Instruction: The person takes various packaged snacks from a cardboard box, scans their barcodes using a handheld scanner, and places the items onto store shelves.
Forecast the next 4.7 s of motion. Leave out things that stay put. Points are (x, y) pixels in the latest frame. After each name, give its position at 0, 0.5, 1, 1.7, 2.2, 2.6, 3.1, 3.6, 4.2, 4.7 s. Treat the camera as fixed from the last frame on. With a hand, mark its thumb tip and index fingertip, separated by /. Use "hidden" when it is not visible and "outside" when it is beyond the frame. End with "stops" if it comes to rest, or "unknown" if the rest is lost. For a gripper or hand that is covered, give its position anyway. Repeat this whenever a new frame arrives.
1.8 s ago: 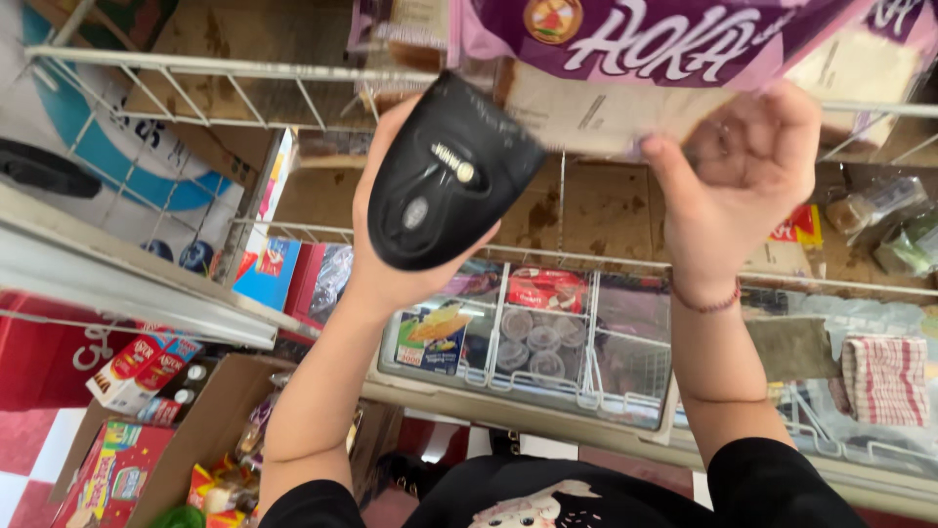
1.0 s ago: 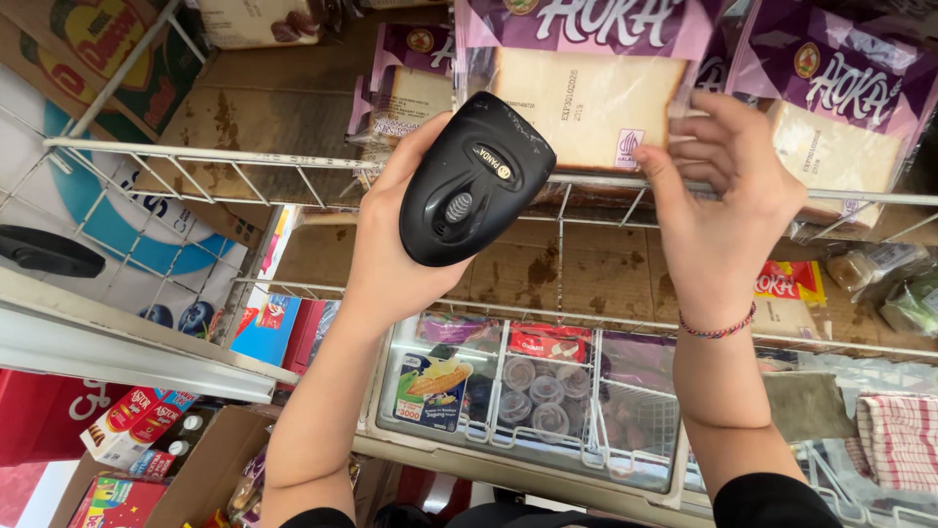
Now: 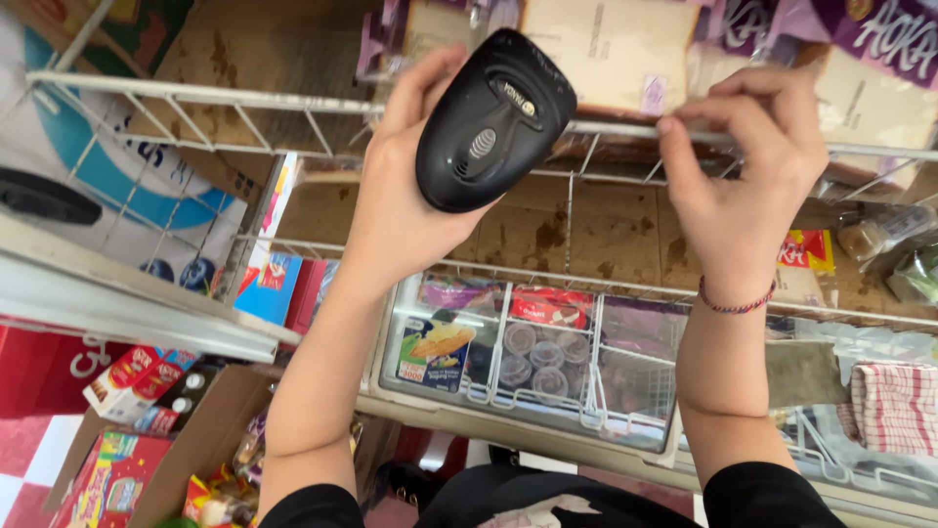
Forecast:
black handheld barcode scanner: (492, 122) (391, 270) (280, 463) (271, 435) (262, 430) (252, 478) (210, 441) (261, 419) (348, 386) (362, 366)
purple Aoka bread pack: hidden (314, 415) (314, 415) (333, 400) (288, 382) (214, 427) (271, 408) (330, 331) (352, 310) (385, 302)
left hand: (502, 177)/(496, 110) (408, 327)/(384, 273) (304, 468)/(297, 461) (288, 442)/(282, 440) (278, 437)/(277, 425) (211, 461)/(232, 432) (237, 448)/(232, 433) (273, 435)/(264, 419) (366, 416)/(328, 348) (395, 396)/(390, 360)
right hand: (674, 134)/(684, 128) (558, 243)/(571, 219) (316, 398)/(310, 395) (331, 394)/(343, 395) (292, 390)/(305, 375) (208, 475)/(193, 447) (285, 402)/(282, 374) (344, 347)/(347, 331) (386, 357)/(391, 328) (407, 370)/(412, 341)

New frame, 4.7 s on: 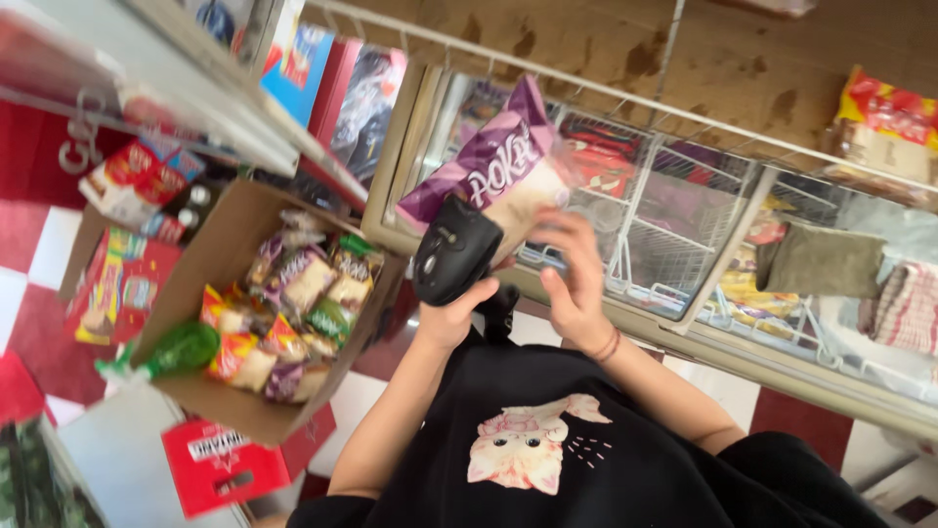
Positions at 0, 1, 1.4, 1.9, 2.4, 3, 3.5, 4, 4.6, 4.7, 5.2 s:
black handheld barcode scanner: (456, 252) (522, 164) outside outside outside outside (580, 74) (317, 317) (307, 298) (311, 292) (290, 307)
purple Aoka bread pack: (491, 179) (656, 83) outside outside outside outside hidden hidden hidden hidden hidden
purple Aoka bread pack: (305, 280) (305, 280) (305, 280) (305, 280) (305, 280) (305, 280) (305, 280) (305, 280) (305, 280) (316, 265) (287, 261)
left hand: (496, 287)/(488, 247) (542, 218)/(546, 127) (899, 38)/outside outside outside outside (594, 129)/(576, 92) (338, 322)/(326, 319) (328, 302)/(315, 300) (333, 298)/(326, 293) (316, 320)/(304, 309)
right hand: (544, 268)/(534, 231) (668, 177)/(672, 145) outside outside outside outside (736, 45)/(745, 35) (385, 254)/(379, 251) (359, 252)/(356, 243) (355, 252)/(358, 246) (344, 247)/(337, 244)

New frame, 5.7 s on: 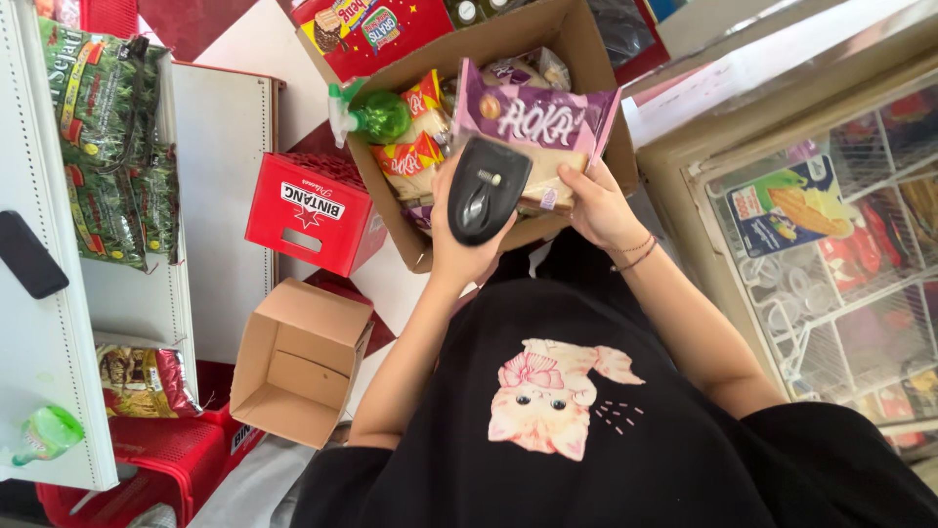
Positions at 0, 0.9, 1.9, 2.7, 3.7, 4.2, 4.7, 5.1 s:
black handheld barcode scanner: (487, 189) (504, 177) (912, 429) outside outside outside outside outside
purple Aoka bread pack: (531, 139) (649, 237) outside outside hidden hidden hidden hidden
left hand: (514, 214)/(470, 155) (539, 224)/(537, 187) (890, 464)/outside outside outside outside outside outside
right hand: (564, 167)/(550, 143) (680, 219)/(673, 193) outside outside outside outside outside outside

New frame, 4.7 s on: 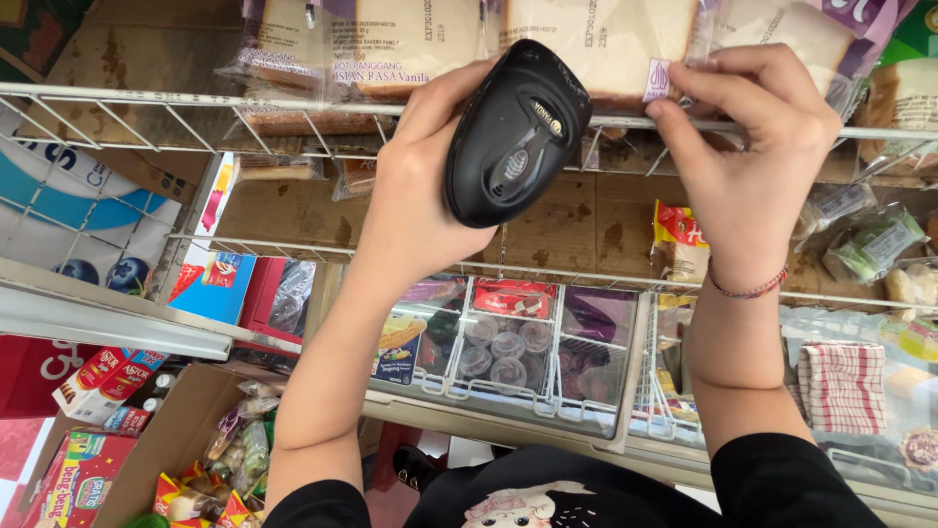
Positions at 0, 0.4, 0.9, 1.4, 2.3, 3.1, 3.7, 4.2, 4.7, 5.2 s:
black handheld barcode scanner: (516, 135) (517, 124) (520, 142) (494, 121) (504, 124) (447, 127) (397, 414) (321, 481) outside (272, 471)
purple Aoka bread pack: (601, 37) (613, 51) (611, 40) (630, 39) (617, 27) (579, 69) (579, 69) hidden hidden hidden
left hand: (509, 181)/(512, 96) (500, 182)/(511, 102) (495, 200)/(505, 92) (491, 186)/(496, 100) (496, 187)/(503, 100) (457, 186)/(431, 99) (422, 432)/(411, 418) (341, 485)/(330, 483) outside (284, 481)/(288, 479)
right hand: (666, 112)/(681, 80) (679, 109)/(687, 93) (681, 120)/(668, 84) (674, 107)/(678, 111) (660, 112)/(670, 116) (639, 118)/(690, 85) (465, 372)/(461, 354) (343, 442)/(324, 430) (301, 478)/(291, 468) (317, 453)/(329, 414)

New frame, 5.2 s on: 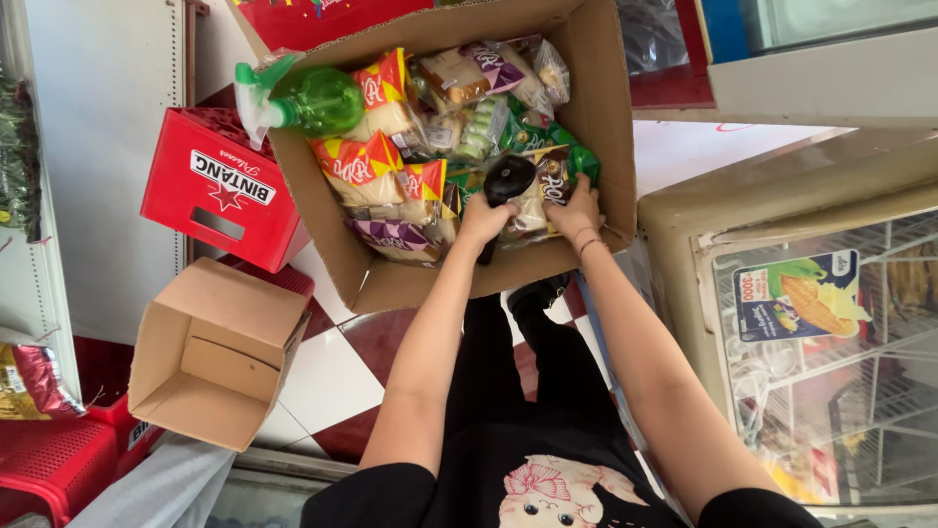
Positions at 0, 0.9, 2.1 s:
black handheld barcode scanner: (507, 180) (549, 282) (913, 485)
brown and yellow Aoka bread pack: (542, 188) (647, 303) (910, 503)
left hand: (516, 207)/(512, 202) (558, 333)/(581, 266) (885, 522)/(895, 493)
right hand: (546, 203)/(579, 174) (654, 330)/(661, 313) outside/(926, 514)

